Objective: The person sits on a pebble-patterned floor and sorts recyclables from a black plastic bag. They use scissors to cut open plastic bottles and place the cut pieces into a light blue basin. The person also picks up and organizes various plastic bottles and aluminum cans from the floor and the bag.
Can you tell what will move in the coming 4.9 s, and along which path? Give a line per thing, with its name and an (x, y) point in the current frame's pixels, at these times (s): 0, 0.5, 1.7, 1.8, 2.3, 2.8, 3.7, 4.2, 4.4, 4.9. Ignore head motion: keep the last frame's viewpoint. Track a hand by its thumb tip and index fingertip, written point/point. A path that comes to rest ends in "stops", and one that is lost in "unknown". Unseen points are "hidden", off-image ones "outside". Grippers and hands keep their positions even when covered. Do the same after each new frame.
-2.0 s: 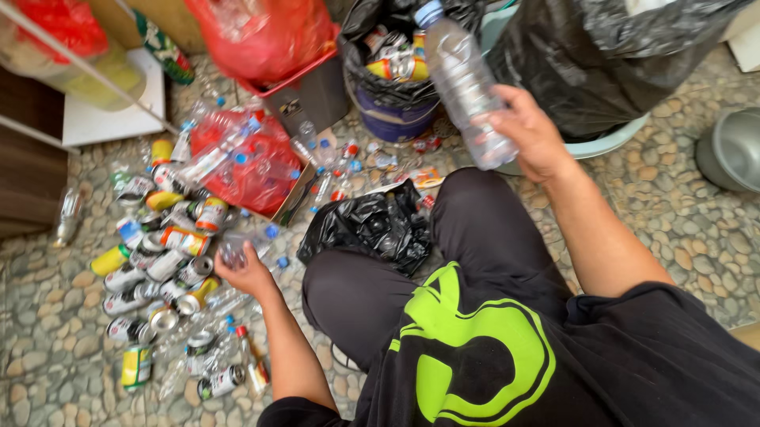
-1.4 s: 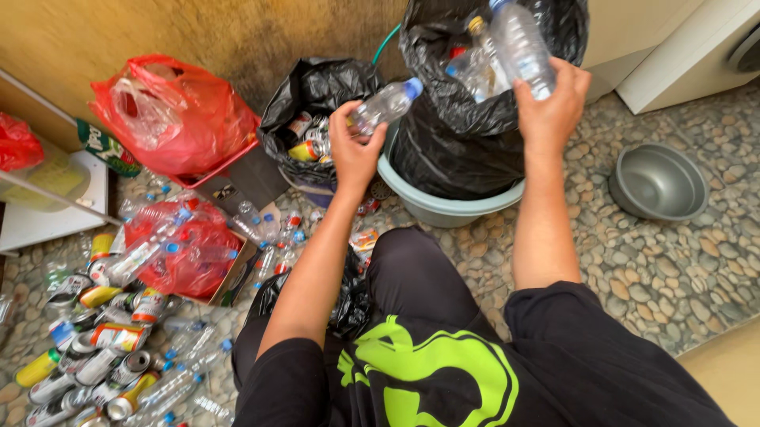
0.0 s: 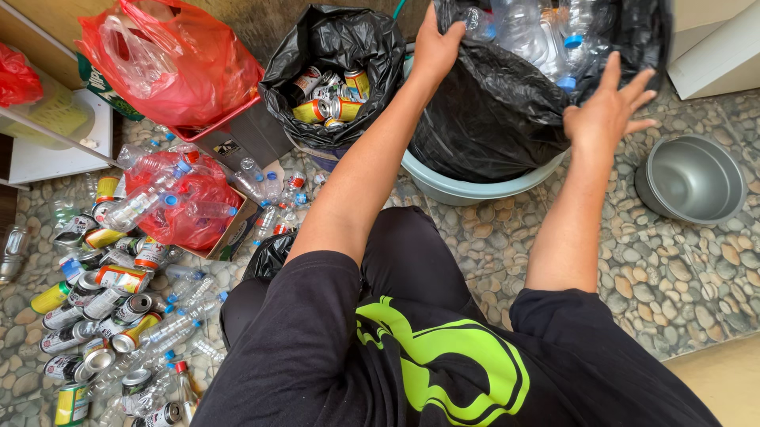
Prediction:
large black garbage bag: (522, 95) (438, 154) (438, 154) (438, 154) (438, 154) (509, 88) (494, 128) (599, 218) (652, 254) outside
left hand: (459, 24)/outside (392, 83)/(386, 72) (240, 235)/(237, 230) (252, 219)/(253, 214) (380, 44)/(400, 51) (376, 13)/(379, 5) (408, 135)/(429, 165) (509, 150)/(480, 164) (567, 183)/(542, 184) (671, 213)/(643, 182)
right hand: (567, 113)/(619, 55) (458, 118)/(479, 65) (361, 201)/(357, 185) (403, 197)/(400, 185) (634, 145)/(613, 152) (644, 106)/(646, 91) (593, 106)/(581, 116) outside outside outside

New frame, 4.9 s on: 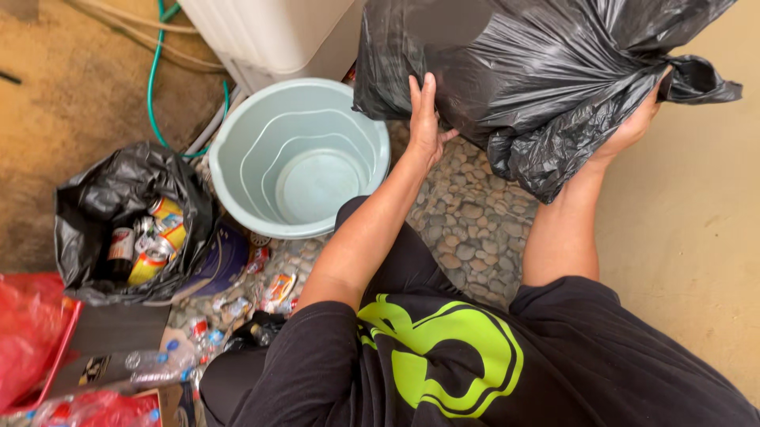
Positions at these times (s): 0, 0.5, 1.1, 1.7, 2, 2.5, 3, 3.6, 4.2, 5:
large black garbage bag: (522, 77) (557, 137) (618, 134) (590, 116) (567, 132) (556, 147) (564, 168) (551, 153) (490, 155) (490, 155)
small black plastic bag: (259, 330) (259, 330) (259, 330) (259, 330) (259, 330) (259, 330) (259, 330) (259, 330) (259, 330) (265, 416)
left hand: (427, 78)/(412, 79) (479, 126)/(461, 117) (500, 105)/(498, 78) (489, 143)/(474, 122) (522, 180)/(506, 139) (489, 197)/(455, 156) (505, 181)/(499, 152) (489, 170)/(481, 144) (166, 294)/(154, 289) outside
right hand: (661, 79)/(640, 44) (643, 91)/(609, 113) (675, 26)/(657, 48) (571, 109)/(611, 67) (558, 146)/(579, 112) (636, 111)/(702, 77) (639, 197)/(648, 201) (597, 123)/(619, 76) (219, 239)/(188, 227) (296, 380)/(288, 375)

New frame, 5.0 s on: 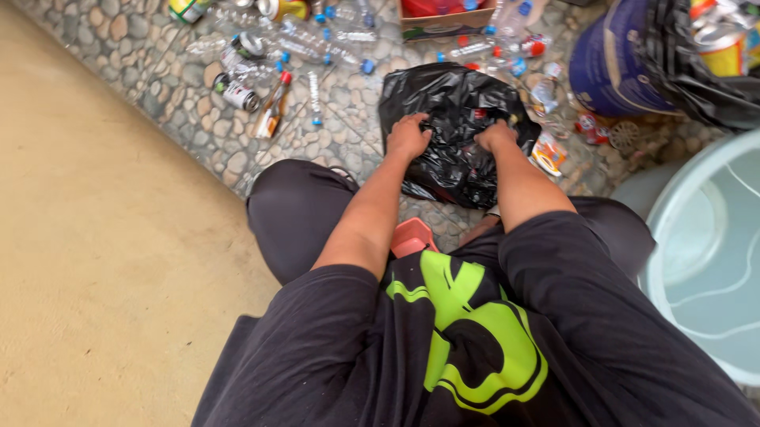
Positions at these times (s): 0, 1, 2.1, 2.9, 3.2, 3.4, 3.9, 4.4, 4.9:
small black plastic bag: (454, 130) (433, 94) (413, 94) (421, 110) stops
knife with white and orange handle: hidden (544, 128) hidden (555, 79) (564, 93) (674, 143) outside (538, 136) (494, 143)
clear bottle with yellow cap: hidden hidden hidden (457, 61) (466, 44) (560, 57) outside (740, 218) (740, 218)
left hand: (430, 132)/(425, 116) (374, 58)/(378, 38) (449, 126)/(452, 95) (466, 85)/(453, 48) (478, 83)/(464, 45) (568, 90)/(567, 59) (540, 120)/(536, 100) (418, 121)/(415, 122) (412, 128)/(402, 110)
right hand: (473, 147)/(479, 132) (517, 138)/(521, 130) (524, 123)/(536, 115) (531, 95)/(532, 88) (530, 92)/(544, 65) (639, 130)/(674, 94) outside (518, 149)/(544, 113) (478, 146)/(490, 120)

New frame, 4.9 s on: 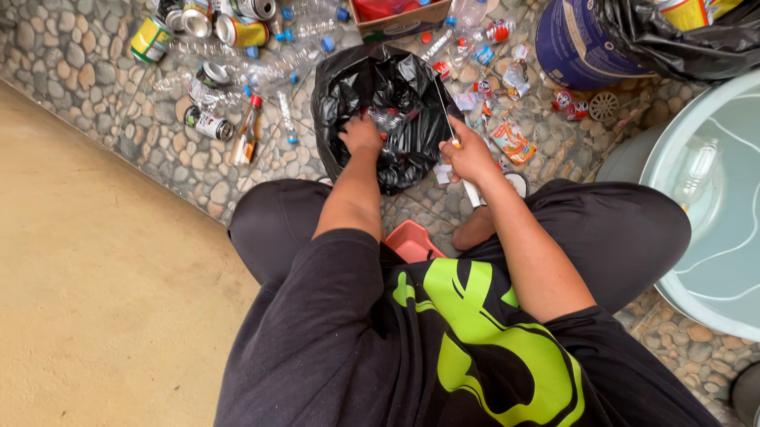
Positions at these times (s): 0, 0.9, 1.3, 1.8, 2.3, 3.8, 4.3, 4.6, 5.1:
knife with white and orange handle: (456, 140) (545, 73) (598, 39) (656, 26) (615, 31) (500, 97) (612, 48) (576, 53) (504, 85)
small clear bottle with red cap: (389, 119) (466, 90) (514, 80) (500, 98) (531, 79) outside (550, 41) (526, 41) outside
left hand: (378, 136)/(366, 120) (457, 124)/(480, 76) (511, 117)/(541, 63) (522, 71)/(529, 99) (542, 113)/(557, 64) outside (534, 95)/(560, 36) (539, 50)/(545, 37) outside
right hand: (441, 146)/(449, 117) (518, 76)/(521, 57) (579, 77)/(586, 31) (602, 70)/outside (601, 75)/(629, 31) (494, 108)/(492, 77) (592, 40)/(584, 50) (567, 61)/(578, 24) (500, 104)/(516, 59)

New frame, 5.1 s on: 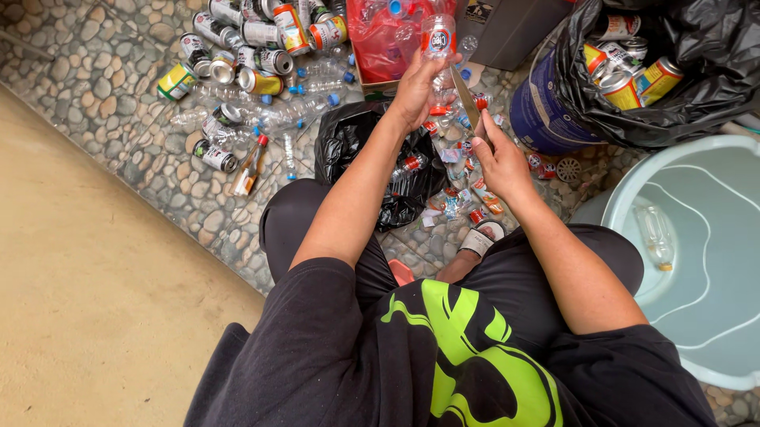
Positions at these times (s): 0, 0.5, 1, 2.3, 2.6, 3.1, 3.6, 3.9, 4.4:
knife with white and orange handle: (477, 128) (488, 130) (537, 114) outside (729, 182) (457, 158) (460, 147) (462, 152) (473, 160)
small clear bottle with red cap: (438, 57) (454, 83) (479, 133) (701, 202) (640, 242) stops
small clear bottle with red cap: hidden hidden hidden hidden hidden (405, 165) (405, 165) (416, 164) (433, 137)
left hand: (440, 62)/(442, 43) (465, 88)/(463, 69) (491, 134)/(492, 118) (493, 156)/(491, 126) (435, 138)/(430, 129) (379, 173)/(382, 170) (398, 174)/(396, 154) (417, 171)/(407, 156) (441, 134)/(426, 124)
right hand: (474, 141)/(486, 109) (483, 133)/(495, 107) (513, 114)/(540, 82) (734, 200)/outside (698, 179)/(743, 169) (456, 170)/(459, 141) (461, 163)/(469, 144) (465, 171)/(469, 147) (476, 179)/(473, 153)

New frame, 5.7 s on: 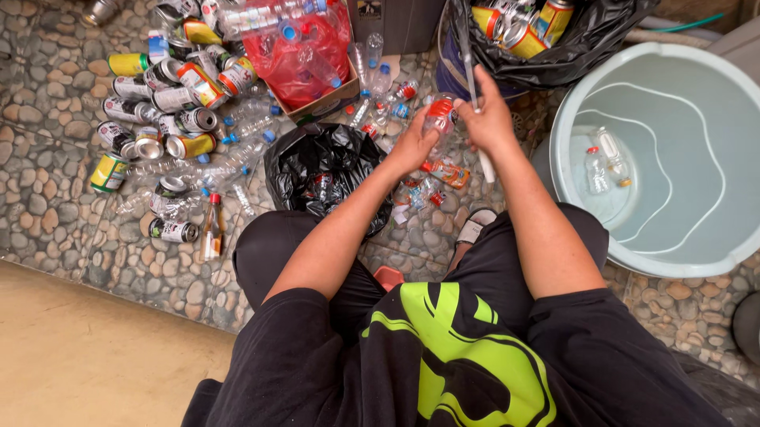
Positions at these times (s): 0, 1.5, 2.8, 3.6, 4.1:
knife with white and orange handle: (475, 101) (501, 105) (386, 132) (384, 135) (403, 107)
white, black and green can: hidden hidden hidden (344, 179) (359, 108)
left hand: (437, 130)/(428, 101) (416, 135)/(421, 101) (320, 196)/(329, 184) (358, 185)/(326, 182) (371, 117)/(335, 97)
right hand: (455, 107)/(477, 67) (470, 105)/(514, 55) (388, 157)/(381, 114) (385, 154)/(380, 122) (398, 129)/(403, 95)

